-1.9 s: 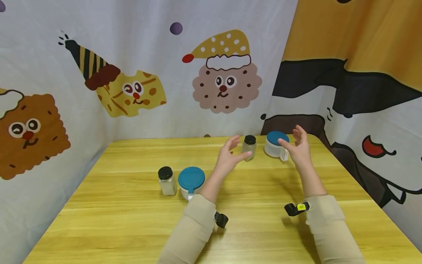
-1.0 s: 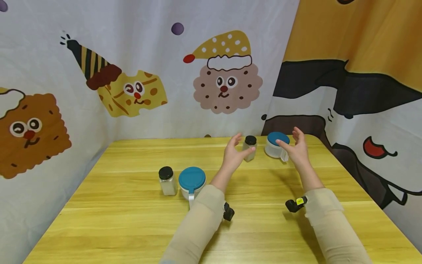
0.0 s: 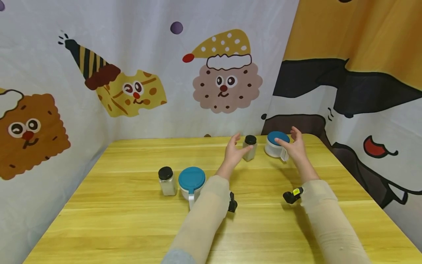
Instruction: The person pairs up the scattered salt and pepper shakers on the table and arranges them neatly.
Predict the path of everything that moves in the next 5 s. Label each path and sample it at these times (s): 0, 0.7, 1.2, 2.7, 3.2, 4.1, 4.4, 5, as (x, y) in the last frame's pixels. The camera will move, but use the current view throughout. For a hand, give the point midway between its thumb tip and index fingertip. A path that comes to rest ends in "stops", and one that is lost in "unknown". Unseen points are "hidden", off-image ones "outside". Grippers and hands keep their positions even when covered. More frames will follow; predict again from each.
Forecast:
right hand: (287, 132) (286, 134) (285, 138) (283, 139) stops

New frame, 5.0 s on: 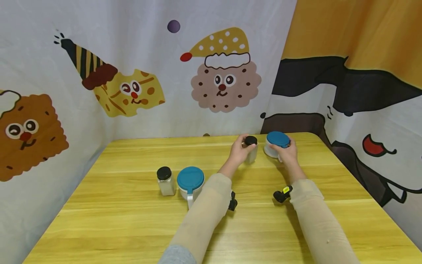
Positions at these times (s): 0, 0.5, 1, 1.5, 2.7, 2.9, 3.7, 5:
glass shaker with black cap: (250, 149) (251, 147) (252, 146) (253, 146) (251, 150) (250, 151) (249, 154) (249, 163)
white seasoning pot with blue lid: (277, 144) (278, 143) (279, 142) (278, 142) (280, 143) (280, 145) (282, 150) (279, 157)
left hand: (253, 139) (255, 138) (256, 137) (257, 138) (254, 141) (253, 141) (252, 144) (254, 155)
right hand: (282, 140) (284, 138) (284, 136) (283, 136) (285, 138) (286, 139) (287, 144) (285, 152)

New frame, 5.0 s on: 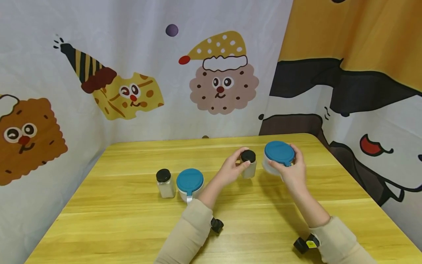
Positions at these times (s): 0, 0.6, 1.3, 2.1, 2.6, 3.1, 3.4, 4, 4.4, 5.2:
glass shaker with black cap: (248, 164) (248, 168) (244, 171) (241, 177) (239, 179) stops
white seasoning pot with blue lid: (278, 158) (275, 162) (274, 166) (268, 171) (267, 174) (264, 178) (264, 179) (264, 181) stops
left hand: (252, 156) (253, 160) (248, 163) (245, 169) (243, 171) stops
right hand: (283, 152) (281, 156) (279, 161) (273, 166) (271, 169) (269, 173) (269, 174) (267, 176) unknown

